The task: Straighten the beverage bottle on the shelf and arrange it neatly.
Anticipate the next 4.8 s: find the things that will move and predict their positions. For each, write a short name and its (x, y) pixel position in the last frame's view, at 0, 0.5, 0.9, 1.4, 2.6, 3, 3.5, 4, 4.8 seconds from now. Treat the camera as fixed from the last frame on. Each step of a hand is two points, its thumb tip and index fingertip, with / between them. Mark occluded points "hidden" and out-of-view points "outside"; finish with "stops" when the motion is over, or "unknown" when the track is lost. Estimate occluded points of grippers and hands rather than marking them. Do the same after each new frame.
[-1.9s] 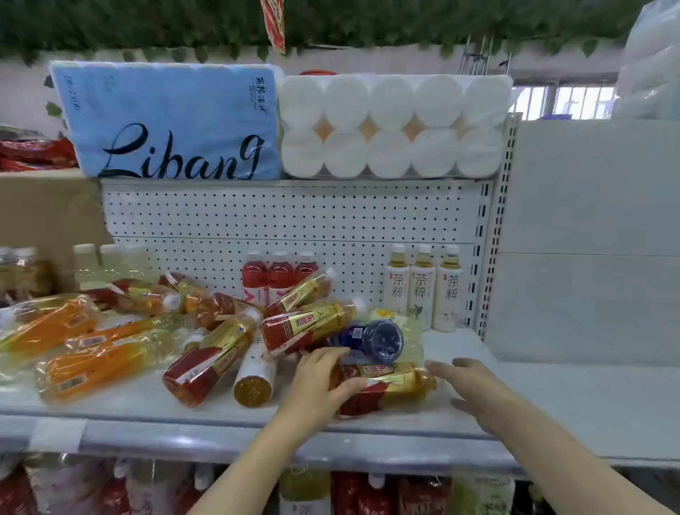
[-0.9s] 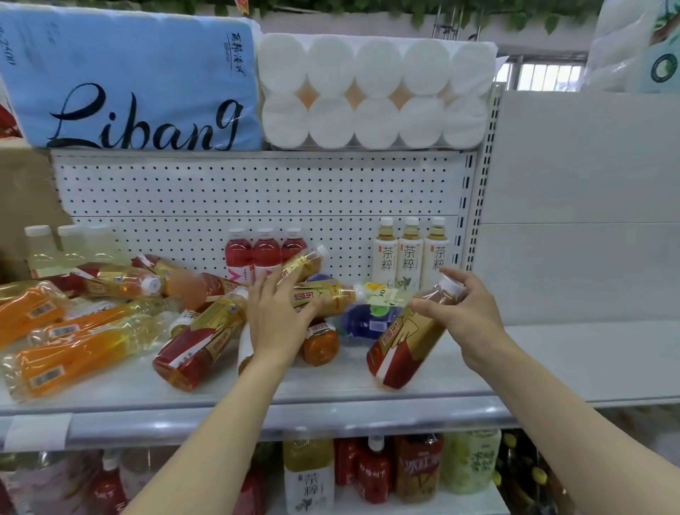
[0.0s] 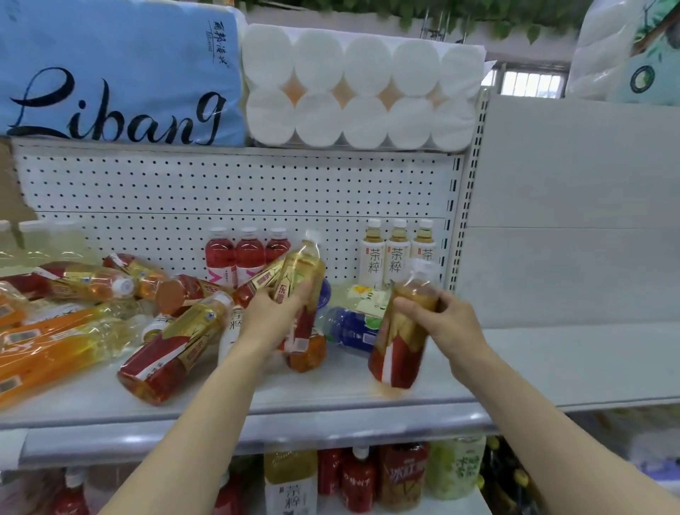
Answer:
red and gold label tea bottle: (404, 329) (498, 301) (475, 300) (453, 295) (462, 283) (462, 283) (462, 283) hidden hidden
red and gold label tea bottle: (299, 287) (434, 282) (438, 295) (434, 291) stops
blue drink bottle with lime label: (353, 328) (353, 328) (353, 328) (353, 328) (418, 308) (439, 298) (456, 303) (460, 304) (469, 296)
blue drink bottle with peach label: (322, 294) (322, 294) (322, 294) (322, 294) (320, 305) (348, 341) (357, 357) (364, 317) (443, 325)
left hand: (308, 277)/(292, 290) (453, 285)/(432, 274) (458, 299)/(433, 284) (423, 280)/(418, 268) (360, 323)/(339, 304) (396, 327)/(362, 348) (380, 340)/(340, 320) (387, 335)/(363, 318) (394, 300)/(411, 301)
right hand: (395, 303)/(406, 292) (495, 276)/(499, 265) (476, 284)/(480, 268) (450, 282)/(457, 265) (417, 332)/(410, 326) (437, 330)/(436, 309) (451, 336)/(457, 312) (455, 337)/(463, 311) (439, 316)/(440, 289)

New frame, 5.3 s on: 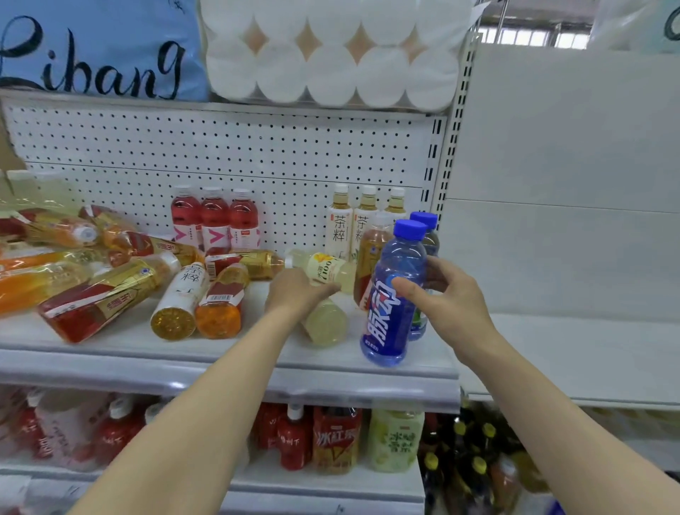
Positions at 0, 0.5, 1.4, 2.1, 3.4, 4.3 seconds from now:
blue drink bottle with peach label: (393, 295) (373, 288) (349, 266) stops
pale yellow lemon drink bottle: (322, 316) (302, 308) (306, 278) (341, 296) (339, 293) (325, 275)
pale yellow lemon drink bottle: (324, 269) (324, 269) hidden (309, 275) (236, 283) (170, 214)
red and gold label tea bottle: (222, 302) (222, 302) (222, 302) (222, 302) (222, 302) (209, 298)
left hand: (346, 278)/(314, 290) (310, 298)/(294, 291) (277, 221)/(292, 237) (309, 293)/(332, 262) (298, 288)/(290, 277) (236, 242)/(238, 238)
right hand: (395, 279)/(411, 258) (379, 273)/(388, 252) (266, 303)/(296, 281) (296, 317)/(327, 302) (301, 315)/(338, 304) (202, 279)/(257, 281)

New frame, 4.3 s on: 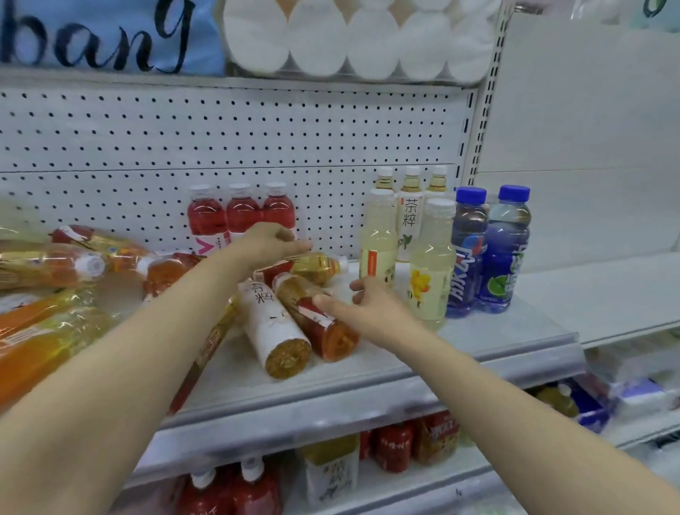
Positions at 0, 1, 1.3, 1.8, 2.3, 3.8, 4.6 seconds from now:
red and gold label tea bottle: (314, 315) (358, 277) (357, 276) (360, 269) (368, 256) stops
red and gold label tea bottle: (302, 269) (299, 274) (304, 268) (304, 251) (300, 224) stops
white label tea bottle: (271, 326) (271, 326) (271, 326) (271, 326) (288, 319) (317, 261) (321, 207)
red and gold label tea bottle: (207, 350) (207, 350) (207, 350) (207, 350) (207, 350) (259, 289) (307, 293)
red and gold label tea bottle: (170, 272) (170, 272) (170, 272) (170, 272) (170, 272) (170, 272) (223, 309)
left hand: (315, 244)/(297, 240) (310, 277)/(289, 261) (314, 275)/(302, 259) (325, 270)/(314, 246) (277, 255)/(261, 249) (278, 293)/(270, 252) (254, 300)/(244, 285)
right hand: (312, 294)/(349, 285) (338, 314)/(365, 278) (340, 312)/(367, 275) (348, 299)/(376, 271) (269, 309)/(309, 323) (305, 299)/(337, 297) (274, 301)/(323, 268)

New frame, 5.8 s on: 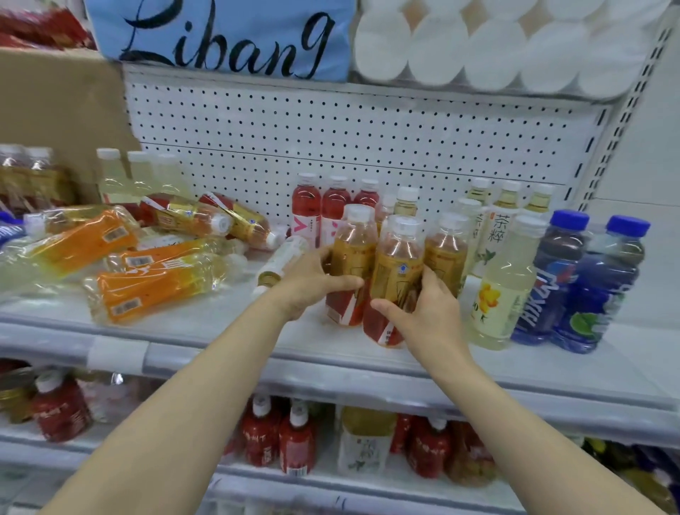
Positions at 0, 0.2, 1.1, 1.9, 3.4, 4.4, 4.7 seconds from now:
red and gold label tea bottle: (395, 282) (398, 282) (368, 271) stops
red and gold label tea bottle: (351, 267) (354, 268) (263, 234) stops
white label tea bottle: (280, 264) (280, 264) (227, 243) (204, 246) (215, 245) (127, 206) (127, 206)
orange drink bottle: (159, 288) (159, 288) (117, 282) (161, 230) (251, 182) stops
red and gold label tea bottle: (240, 220) (240, 220) (240, 220) (240, 220) (255, 209) (245, 257) (225, 254)
orange drink bottle: (165, 255) (165, 255) (165, 255) (165, 255) (165, 255) (165, 255) (206, 307)
left hand: (363, 283)/(353, 255) (369, 280)/(354, 256) (207, 274)/(211, 250) (227, 221)/(232, 212) (272, 226)/(267, 216) (236, 283)/(255, 258) (205, 299)/(233, 263)
right hand: (372, 298)/(408, 267) (375, 299)/(417, 264) (235, 262)/(249, 242) (265, 242)/(296, 211) (296, 247)/(343, 209) (245, 226)/(288, 197) (240, 246)/(281, 193)

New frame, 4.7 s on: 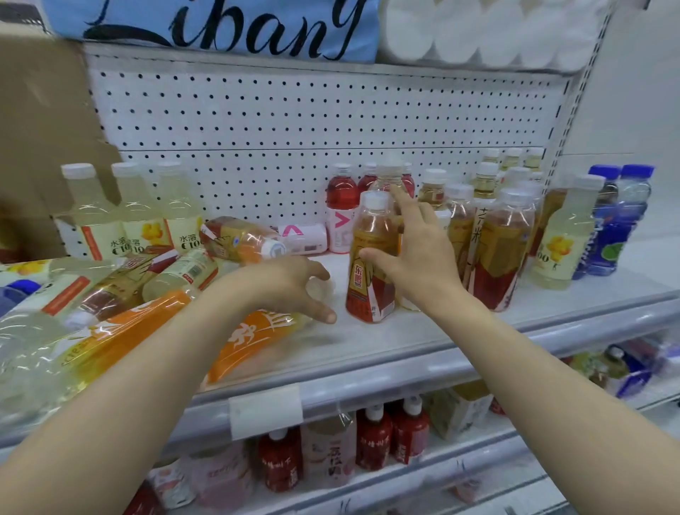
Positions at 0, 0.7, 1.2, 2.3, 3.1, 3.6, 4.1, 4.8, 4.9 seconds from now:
red drink bottle with pink label: (297, 239) (297, 239) (297, 239) (297, 239) (297, 239) (297, 239) (297, 239) (281, 236) (282, 236)
orange drink bottle: (253, 332) (261, 291) (321, 255) (335, 250) stops
white label tea bottle: (242, 277) (242, 277) (242, 277) (239, 265) (238, 252) (308, 207) (287, 184) stops
left hand: (339, 315)/(327, 271) (327, 233)/(310, 228) (328, 205)/(327, 200) (260, 267)/(256, 243) (280, 232)/(278, 207) (333, 215)/(335, 190) (274, 208)/(264, 219) (257, 215)/(246, 243) (258, 217)/(246, 244)
right hand: (360, 250)/(395, 184) (368, 251)/(401, 194) (318, 265)/(352, 227) (314, 222)/(337, 149) (313, 250)/(343, 151) (334, 239)/(362, 143) (329, 249)/(349, 147) (329, 247)/(352, 149) (329, 246)/(354, 150)

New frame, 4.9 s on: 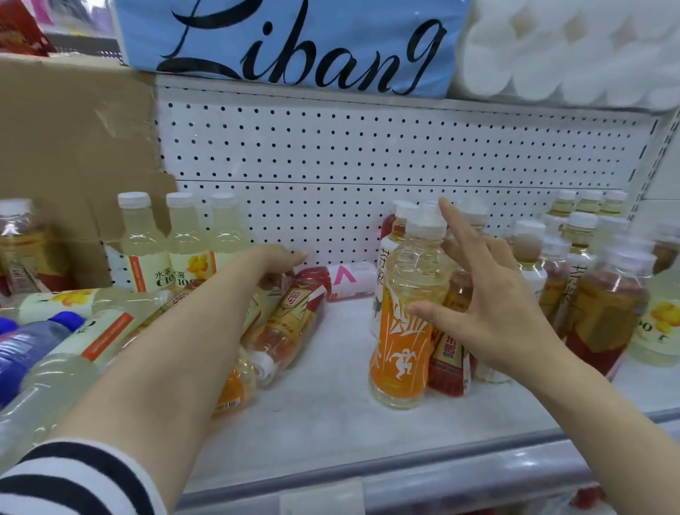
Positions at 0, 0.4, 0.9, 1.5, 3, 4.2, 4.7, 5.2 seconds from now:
red drink bottle with pink label: (338, 281) (347, 289) (329, 271) (285, 264) (282, 249) stops
red and gold label tea bottle: (290, 322) (290, 322) (290, 322) (290, 322) (328, 343) (163, 344) stops
orange drink bottle: (231, 388) (231, 388) (231, 388) (231, 388) (164, 466) (182, 339) (234, 337) (256, 324)
pale yellow lemon drink bottle: (255, 308) (255, 308) (255, 308) (255, 308) (255, 308) (196, 333) (149, 383) (193, 340)
left hand: (306, 253)/(291, 281) (322, 276)/(301, 300) (318, 239)/(298, 244) (291, 224)/(273, 204) (240, 361)/(206, 340) (227, 340)/(219, 309) (194, 349)/(209, 347) (228, 314)/(218, 328)
right hand: (409, 311)/(445, 200) (408, 312)/(444, 202) (408, 314)/(448, 202) (403, 312)/(443, 203) (301, 313)/(327, 223) (180, 379)/(235, 346) (229, 363)/(284, 339) (248, 358)/(301, 343)

